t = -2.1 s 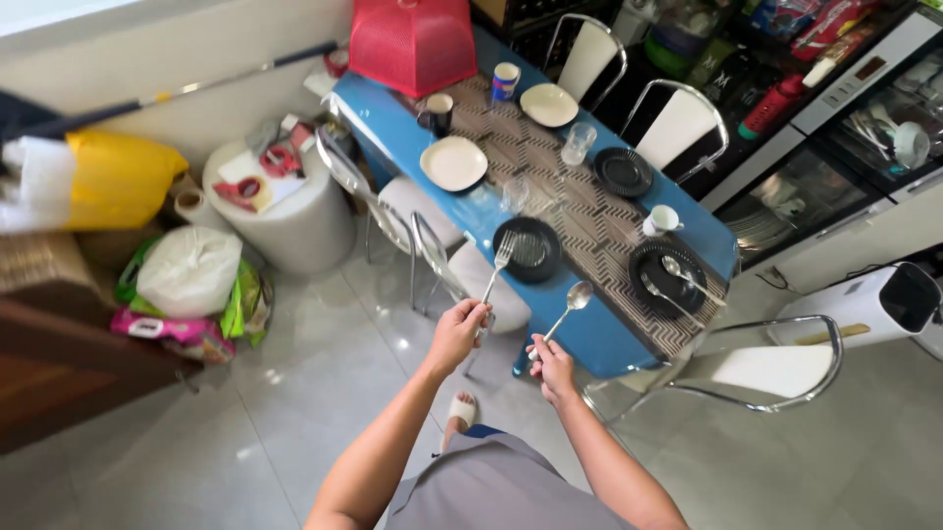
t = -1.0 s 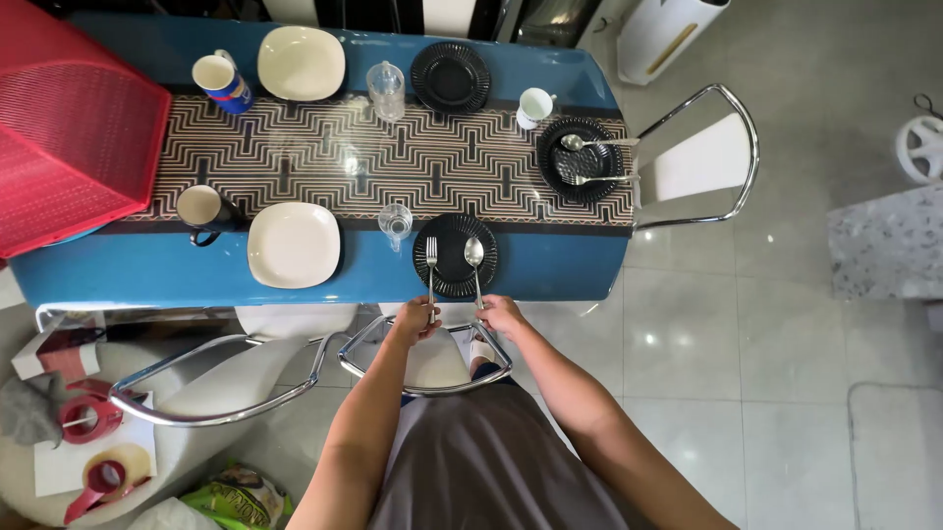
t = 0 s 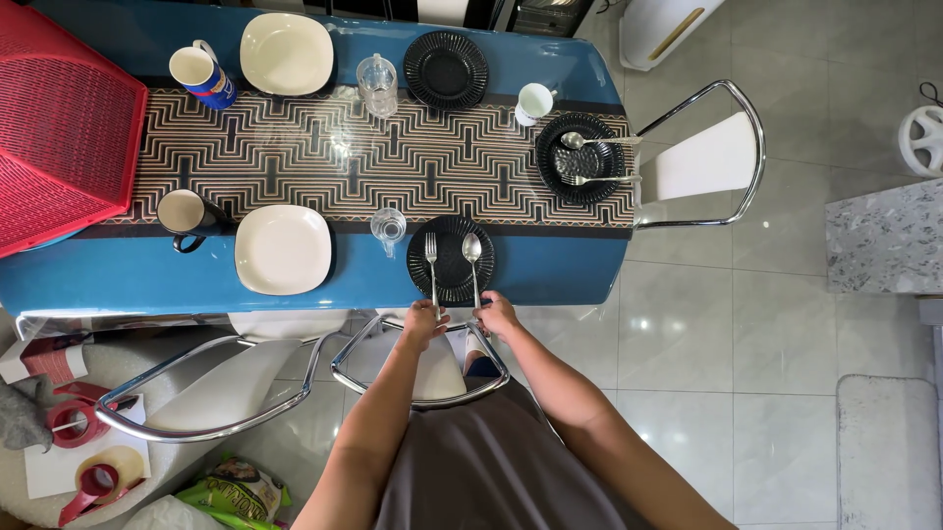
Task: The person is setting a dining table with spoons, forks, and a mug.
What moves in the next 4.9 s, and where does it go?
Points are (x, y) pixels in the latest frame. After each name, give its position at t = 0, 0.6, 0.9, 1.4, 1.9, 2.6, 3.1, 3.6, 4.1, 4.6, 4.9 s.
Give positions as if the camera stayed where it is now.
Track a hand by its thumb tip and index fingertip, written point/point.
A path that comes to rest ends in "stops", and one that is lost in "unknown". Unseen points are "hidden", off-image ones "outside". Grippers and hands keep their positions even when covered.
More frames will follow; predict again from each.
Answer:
left hand: (435, 305)/(435, 302) (431, 303)/(415, 299) (514, 312)/(507, 296) (712, 415)/(714, 395) (831, 527)/(833, 510) outside outside outside outside outside outside
right hand: (472, 313)/(478, 296) (478, 307)/(489, 297) (540, 328)/(538, 325) (694, 420)/(685, 411) outside outside outside outside outside outside outside

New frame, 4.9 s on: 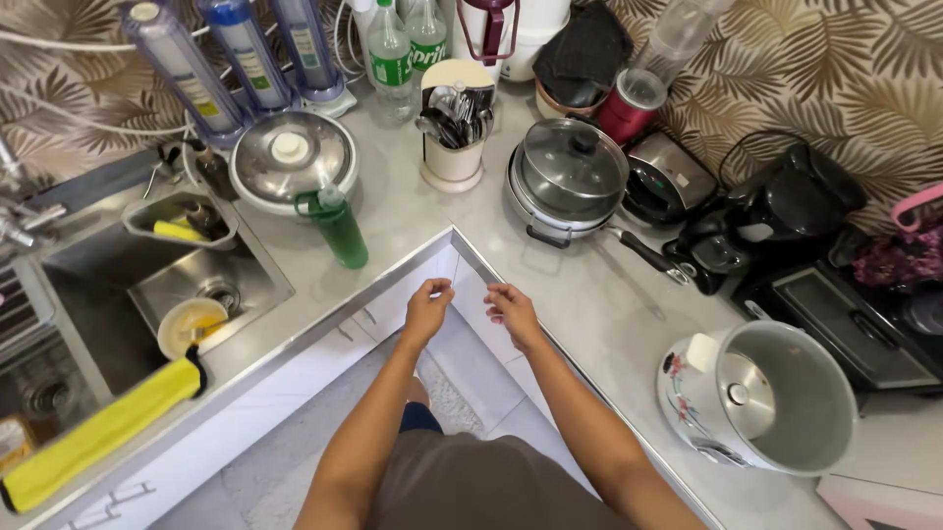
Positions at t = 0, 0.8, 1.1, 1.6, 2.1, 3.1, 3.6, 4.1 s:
silver fork: hidden hidden (475, 122) (485, 93) (425, 147) (452, 135) (440, 170) (360, 298)
silver spoon: hidden hidden hidden hidden hidden (469, 117) (453, 166) (371, 281)
left hand: (451, 290)/(448, 282) (454, 175)/(453, 169) (453, 166)/(451, 161) (465, 106)/(456, 85) (426, 158)/(432, 170) (470, 141)/(467, 138) (458, 174)/(467, 178) (385, 291)/(391, 290)
right hand: (493, 295)/(488, 289) (468, 140)/(483, 122) (474, 124)/(476, 117) (495, 90)/(496, 90) (460, 154)/(456, 151) (485, 102)/(484, 110) (465, 199)/(462, 207) (403, 306)/(394, 315)

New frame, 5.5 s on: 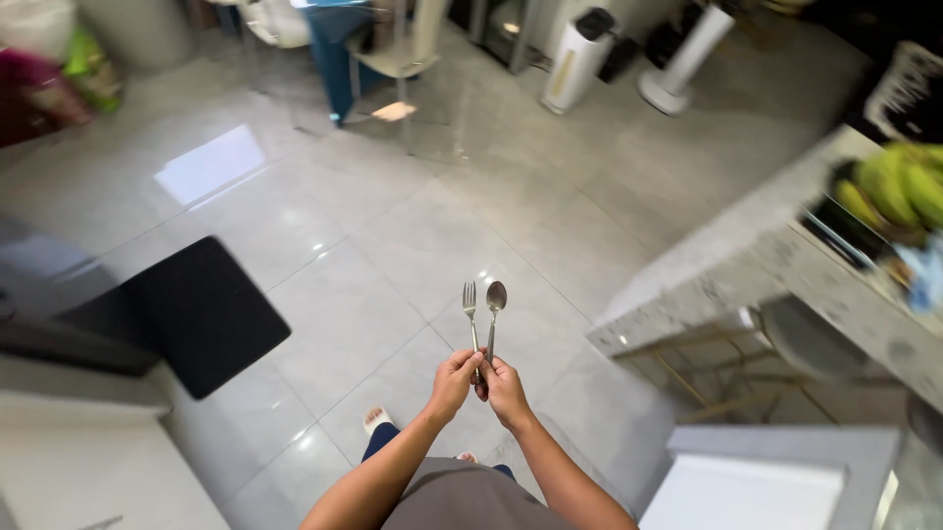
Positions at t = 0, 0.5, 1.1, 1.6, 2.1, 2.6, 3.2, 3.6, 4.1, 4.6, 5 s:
silver fork: (471, 321) (313, 223) (267, 111) (199, 26) outside outside outside outside outside outside outside
silver spoon: (494, 318) (323, 210) (272, 91) outside outside outside outside outside outside stops
left hand: (478, 354)/(485, 351) (317, 242)/(328, 240) (260, 118)/(267, 125) (192, 24)/(201, 27) outside outside outside outside outside outside outside
right hand: (482, 355)/(471, 366) (324, 247)/(321, 260) (261, 114)/(255, 124) (248, 16)/(243, 25) outside outside outside outside outside outside outside

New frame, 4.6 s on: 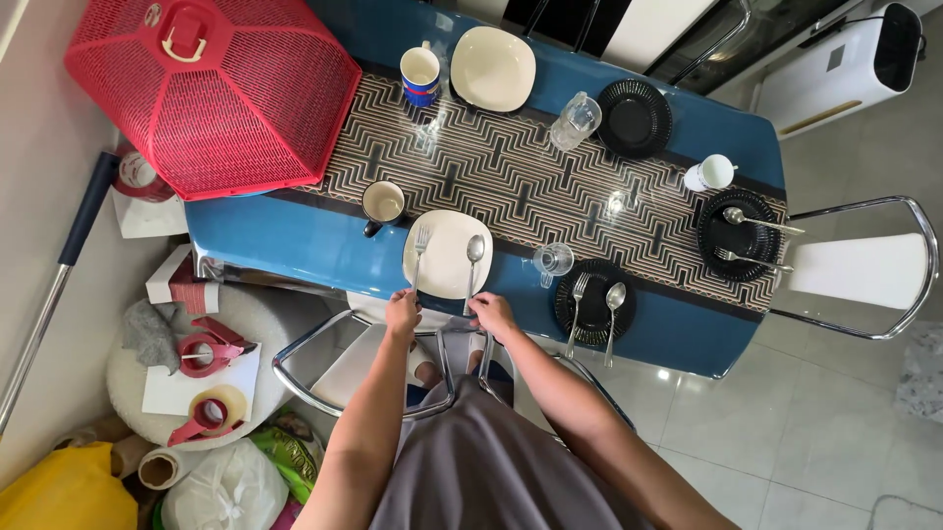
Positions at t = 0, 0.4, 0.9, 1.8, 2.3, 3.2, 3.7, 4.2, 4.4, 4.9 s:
left hand: (414, 291)/(414, 290) (406, 275)/(393, 264) (392, 277)/(390, 268) (634, 388)/(630, 384) outside outside outside outside outside outside
right hand: (468, 300)/(467, 301) (476, 278)/(490, 260) (468, 285)/(482, 260) (621, 402)/(621, 400) outside outside outside outside outside outside

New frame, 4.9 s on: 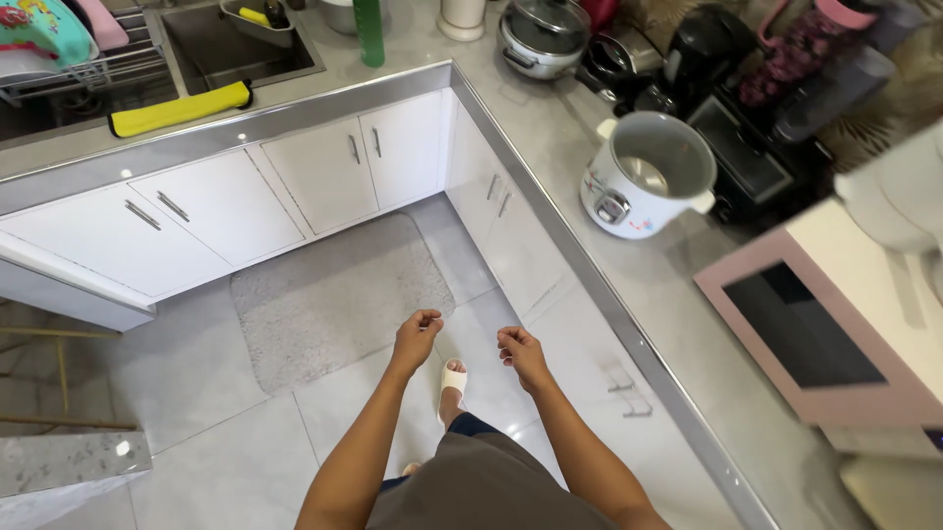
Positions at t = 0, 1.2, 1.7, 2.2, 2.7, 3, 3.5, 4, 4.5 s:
left hand: (439, 321)/(438, 316) (414, 36)/(414, 39) outside outside outside outside outside outside outside
right hand: (499, 335)/(497, 336) (441, 51)/(441, 55) outside outside outside outside outside outside outside

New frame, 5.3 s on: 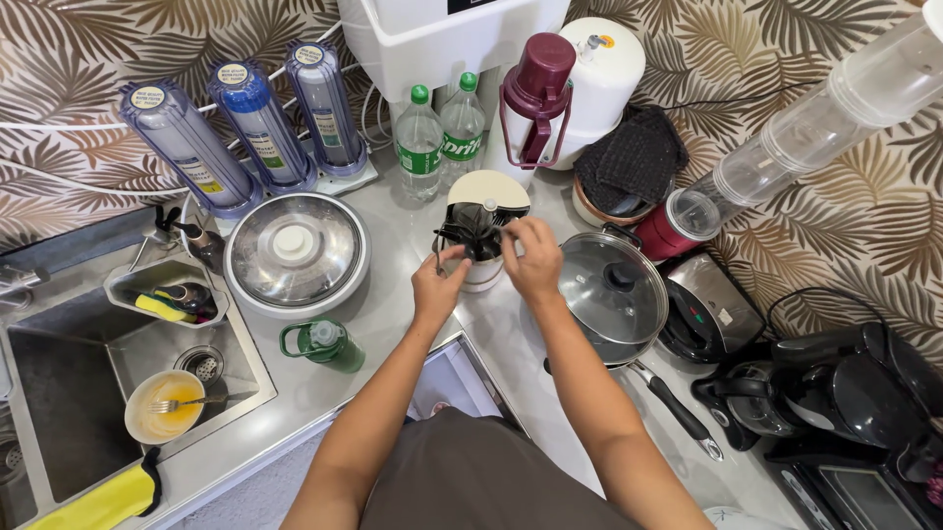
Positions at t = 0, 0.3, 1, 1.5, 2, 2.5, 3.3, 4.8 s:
silver fork: (438, 255) (465, 262) (356, 407) outside outside outside outside hidden
silver spoon: (500, 233) (508, 232) (404, 335) outside outside outside outside hidden
left hand: (467, 263)/(463, 247) (496, 266)/(493, 254) (372, 427)/(380, 410) outside outside outside outside unknown
right hand: (504, 234)/(507, 227) (518, 232)/(525, 230) (402, 356)/(397, 370) outside outside outside outside unknown

